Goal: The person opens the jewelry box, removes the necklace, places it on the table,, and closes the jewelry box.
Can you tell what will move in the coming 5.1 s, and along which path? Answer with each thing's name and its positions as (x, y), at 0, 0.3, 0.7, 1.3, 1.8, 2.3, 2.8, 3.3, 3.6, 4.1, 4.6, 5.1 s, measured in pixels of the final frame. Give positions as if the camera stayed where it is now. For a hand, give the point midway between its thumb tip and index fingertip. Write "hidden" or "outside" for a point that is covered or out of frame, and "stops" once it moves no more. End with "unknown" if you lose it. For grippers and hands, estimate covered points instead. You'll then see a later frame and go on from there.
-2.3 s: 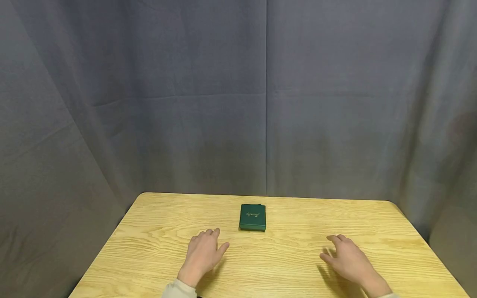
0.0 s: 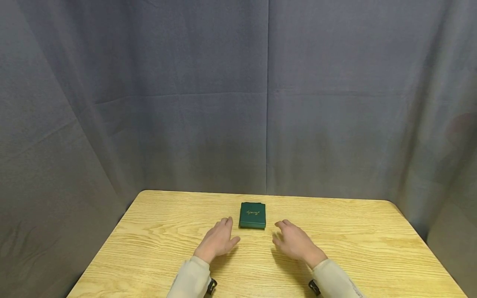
green jewelry box lid with gold lettering: (253, 214) (253, 214) (253, 214) (253, 214) (254, 213) (255, 216) (256, 219) (256, 222) (257, 222) (259, 226) (259, 227) (262, 231)
left hand: (236, 223) (237, 219) (244, 217) (248, 212) (250, 211) (251, 214) (251, 216) (252, 218) (252, 220) (253, 223) (254, 225) (256, 228)
right hand: (273, 226) (270, 222) (268, 218) (263, 214) (259, 213) (259, 215) (260, 217) (260, 220) (261, 221) (262, 224) (263, 225) (265, 228)

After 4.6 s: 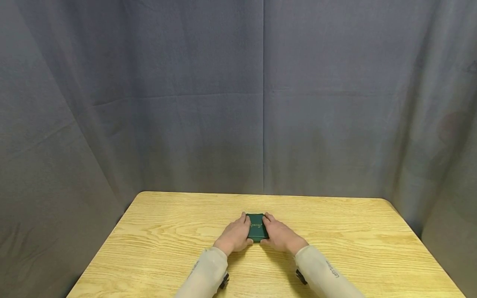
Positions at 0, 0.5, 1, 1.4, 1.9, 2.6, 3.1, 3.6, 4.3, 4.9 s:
green jewelry box lid with gold lettering: (256, 226) (259, 229) (262, 233) (264, 236) (267, 239) (269, 243) (269, 245) stops
left hand: (252, 224) (254, 227) (257, 231) (259, 234) (261, 238) (263, 241) (263, 245) (263, 243) stops
right hand: (261, 224) (263, 227) (266, 231) (267, 235) (270, 239) stops

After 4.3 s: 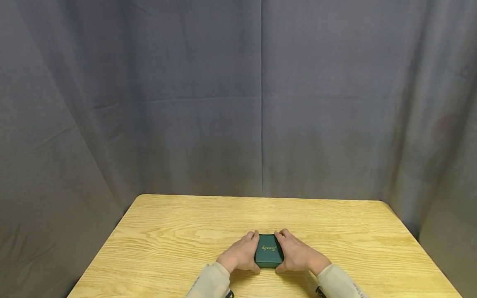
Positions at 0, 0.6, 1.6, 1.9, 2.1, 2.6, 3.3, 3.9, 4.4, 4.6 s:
green jewelry box lid with gold lettering: (268, 248) (269, 249) (271, 235) (273, 235) (273, 235) (273, 235) (271, 234) stops
left hand: (261, 244) (261, 243) (262, 228) stops
right hand: (272, 245) (271, 244) (273, 233) (274, 231) stops

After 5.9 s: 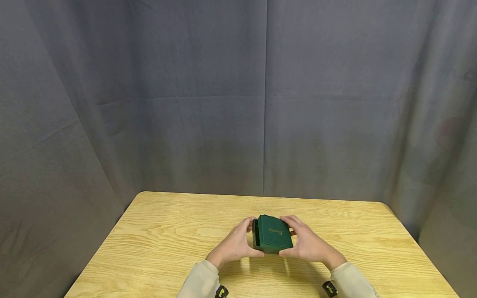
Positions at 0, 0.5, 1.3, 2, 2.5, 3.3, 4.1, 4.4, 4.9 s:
green jewelry box lid with gold lettering: (275, 232) (280, 233) (290, 236) (303, 240) (309, 244) (316, 252) (317, 255) stops
dark green jewelry box base: (259, 241) (260, 240) (262, 241) (259, 245) (255, 248) (252, 252) stops
black jewelry insert pad: (256, 236) (259, 236) (262, 240) (259, 243) (255, 247) (252, 249) stops
thin silver necklace: hidden (259, 226) (262, 230) (258, 234) (254, 238) (251, 241) stops
left hand: (262, 229) (259, 229) (256, 231) (252, 235) (248, 239) (246, 242) stops
right hand: (277, 228) (280, 229) (291, 231) (303, 236) (307, 240) (313, 247) (316, 251) stops

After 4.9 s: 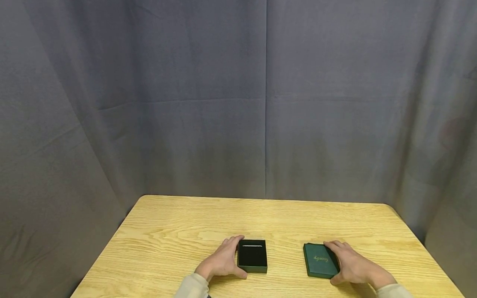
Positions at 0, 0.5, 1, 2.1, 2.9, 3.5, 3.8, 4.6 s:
right hand: (320, 255) (305, 241) (285, 240) (260, 243) (258, 247) (257, 244) (257, 241) (258, 237)

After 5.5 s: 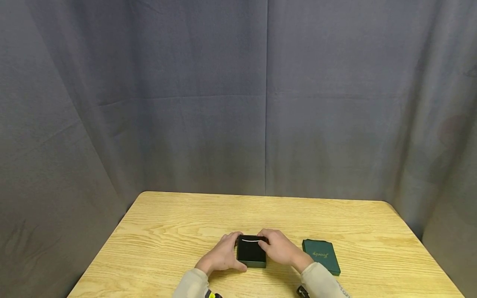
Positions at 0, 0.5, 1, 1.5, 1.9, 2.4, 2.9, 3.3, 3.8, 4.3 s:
black jewelry insert pad: (252, 249) (252, 248) (253, 245) (254, 241) stops
thin silver necklace: (251, 241) (251, 238) (253, 234) (254, 230) (255, 227) stops
left hand: (246, 244) (247, 244) (246, 242) (248, 238) (246, 233) (245, 236) (252, 230) stops
right hand: (256, 235) (257, 232) (258, 230) (260, 225) stops

